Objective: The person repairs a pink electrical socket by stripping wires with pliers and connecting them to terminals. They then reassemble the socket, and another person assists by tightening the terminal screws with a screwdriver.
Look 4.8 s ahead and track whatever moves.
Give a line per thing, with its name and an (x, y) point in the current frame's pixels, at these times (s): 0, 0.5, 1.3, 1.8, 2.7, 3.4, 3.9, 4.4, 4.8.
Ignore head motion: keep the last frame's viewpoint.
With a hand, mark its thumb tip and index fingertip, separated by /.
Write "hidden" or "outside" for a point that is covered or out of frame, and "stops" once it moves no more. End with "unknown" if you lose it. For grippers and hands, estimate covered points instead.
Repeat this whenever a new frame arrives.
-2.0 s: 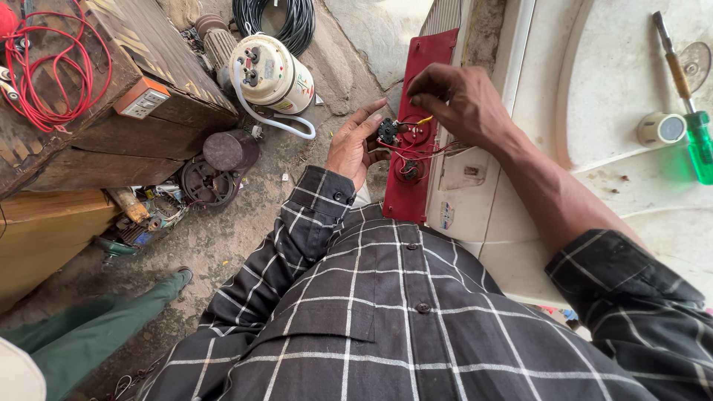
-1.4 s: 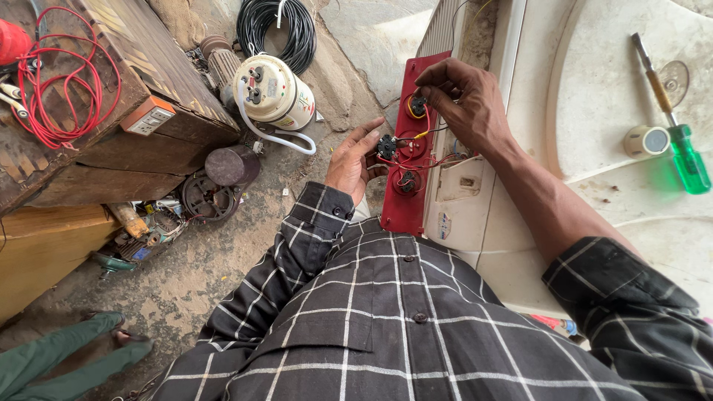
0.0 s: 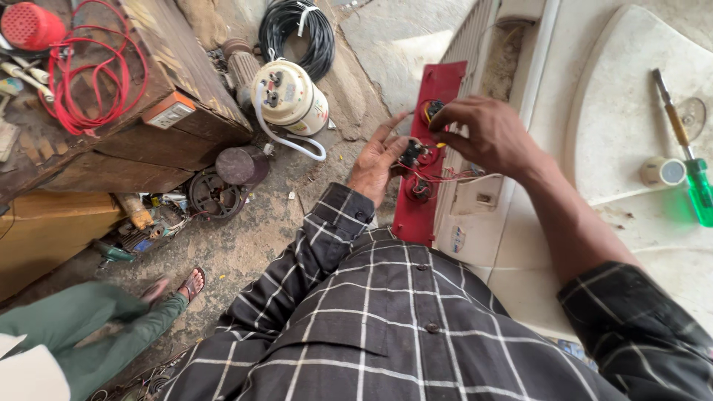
red-handled pliers: hidden hidden (278, 144) (591, 101) (525, 231) (509, 184) (506, 176) (510, 175) (513, 169)
black rotary switch with wires: (411, 153) (430, 156) (447, 175) (450, 176) (441, 181) (440, 178) (442, 174) (444, 174) (449, 174)
pinkish-red control panel: (428, 154) (429, 177) (448, 162) (455, 177) (450, 164) stops
left hand: (407, 142)/(408, 115) (424, 143)/(429, 135) (228, 165)/(222, 157) (442, 162)/(448, 122) (437, 171)/(445, 131) (434, 171)/(440, 131) (434, 167)/(440, 128) (436, 168)/(442, 128) (447, 174)/(441, 120)
right hand: (434, 138)/(434, 128) (319, 126)/(318, 111) (247, 147)/(244, 136) (589, 71)/(548, 105) (550, 273)/(551, 240) (540, 204)/(527, 186) (540, 194)/(531, 175) (550, 191)/(534, 178) (550, 189)/(550, 187)

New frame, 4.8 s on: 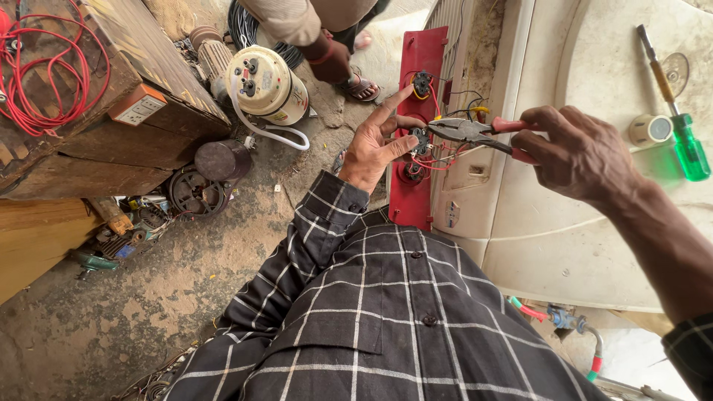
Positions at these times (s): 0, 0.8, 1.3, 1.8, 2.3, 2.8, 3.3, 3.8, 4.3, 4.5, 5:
red-handled pliers: (481, 133) (480, 124) (479, 123) (483, 119) (479, 124) (472, 146) (525, 128) (549, 103) (576, 126) stops
black rotary switch with wires: (420, 141) (416, 137) (417, 138) (415, 135) (414, 137) (408, 142) (405, 141) (398, 143) (404, 137) stops
left hand: (418, 142)/(409, 87) (414, 133)/(403, 83) (413, 135)/(400, 90) (408, 130)/(397, 89) (409, 132)/(398, 90) (404, 134)/(390, 101) (406, 130)/(392, 96) (399, 129)/(390, 96) (401, 125)/(379, 81) (406, 127)/(380, 80) (397, 132)/(383, 77)
right hand: (517, 149)/(517, 147) (527, 139)/(507, 128) (533, 132)/(506, 122) (522, 135)/(507, 119) (517, 134)/(499, 121) (512, 168)/(499, 159) (550, 162)/(552, 153) (516, 142)/(526, 118) (417, 132)/(415, 120) (419, 140)/(417, 123) (415, 142)/(421, 127)

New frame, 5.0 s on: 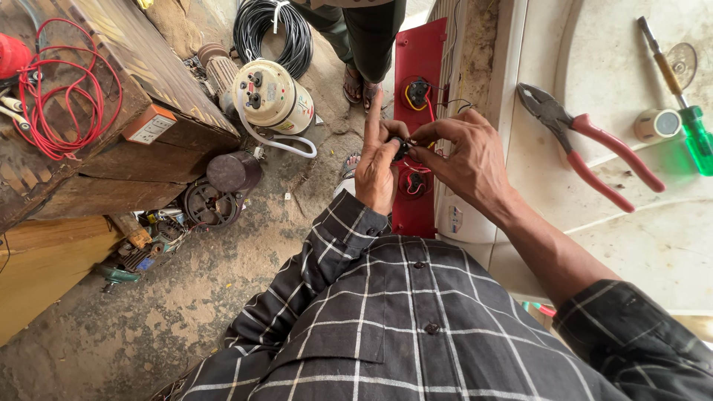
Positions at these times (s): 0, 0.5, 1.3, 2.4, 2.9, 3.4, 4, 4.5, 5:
red-handled pliers: (572, 133) (572, 133) (572, 133) (572, 133) (567, 118) (572, 122) (465, 157) stops
black rotary switch with wires: (399, 148) (399, 145) (404, 156) (419, 163) (398, 157) stops
left hand: (396, 145)/(379, 91) (415, 157)/(392, 89) (426, 170)/(414, 101) (424, 171)/(420, 104) (410, 170)/(389, 95) (408, 171)/(389, 95) (405, 164)/(389, 102) (404, 163)/(388, 102) (411, 168)/(387, 98)
right hand: (414, 154)/(420, 138) (421, 153)/(423, 139) (426, 157)/(427, 146) (429, 155)/(435, 152) (542, 127)/(550, 108) (598, 173)/(609, 124) (508, 164)/(495, 153) (506, 164)/(484, 149) (506, 173)/(503, 162)

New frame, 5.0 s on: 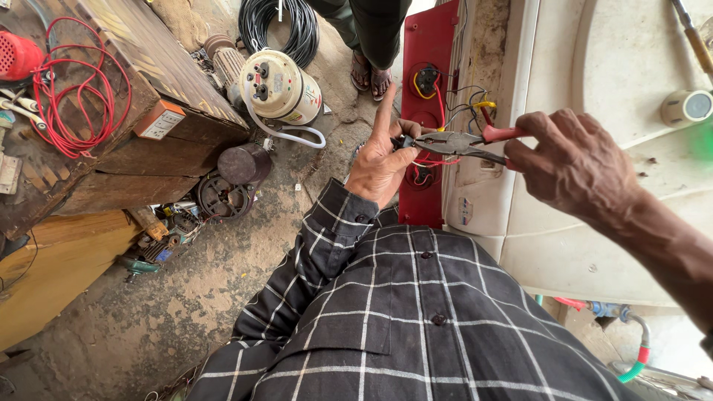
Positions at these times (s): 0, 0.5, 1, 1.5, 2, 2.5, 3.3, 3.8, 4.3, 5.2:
red-handled pliers: (472, 145) (477, 141) (483, 138) (596, 116) (639, 131) stops
black rotary switch with wires: (403, 143) (406, 141) (410, 142) (410, 146) (416, 151) (418, 145) (422, 142) (417, 143) (403, 140) (399, 131)
pinkish-red control panel: (426, 117) (424, 117) (425, 118) (423, 124) (429, 131) (435, 127) (442, 125) (430, 139) (426, 139) (420, 139)
left hand: (417, 156)/(392, 85) (419, 156)/(394, 80) (423, 156)/(400, 76) (425, 157)/(408, 81) (429, 160)/(417, 89) (426, 156)/(412, 88) (431, 152)/(421, 83) (414, 132)/(406, 95) (393, 126)/(410, 110) (411, 140)/(408, 99)
right hand: (515, 159)/(512, 148) (523, 143)/(510, 141) (537, 145)/(524, 141) (615, 156)/(624, 139) (499, 161)/(504, 140) (435, 145)/(437, 131) (434, 145)/(439, 135) (442, 137)/(443, 130) (436, 185)/(431, 176) (474, 129)/(469, 112)

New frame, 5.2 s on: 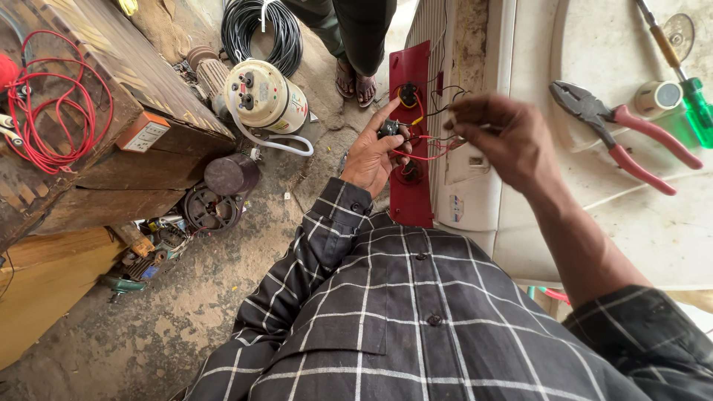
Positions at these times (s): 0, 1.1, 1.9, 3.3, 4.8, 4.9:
red-handled pliers: (609, 123) (609, 123) (610, 123) (546, 165) (531, 159) (531, 160)
black rotary switch with wires: (389, 131) hidden hidden hidden (408, 157) (408, 157)
pinkish-red control panel: (410, 136) (425, 132) stops
left hand: (401, 139)/(396, 100) (418, 137)/(383, 91) (490, 126)/(506, 133) (494, 117)/(509, 115) (504, 137)/(508, 148) (504, 141)/(507, 152)
right hand: (461, 127)/(456, 111) (505, 128)/(511, 121) (608, 165)/(638, 121) (554, 232)/(525, 199) (549, 217)/(542, 171) (545, 211)/(540, 170)

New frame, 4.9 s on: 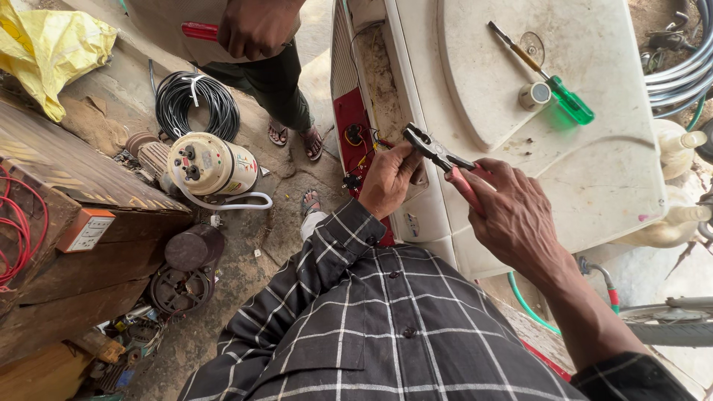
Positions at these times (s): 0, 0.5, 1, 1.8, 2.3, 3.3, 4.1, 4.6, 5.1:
right hand: (471, 200)/(455, 168) (477, 215)/(466, 206) (495, 196)/(467, 185) (471, 168)/(457, 150) (471, 175)/(457, 164) (480, 201)/(459, 166) (472, 198)/(454, 170) (473, 187)/(452, 167) (486, 192)/(470, 181)

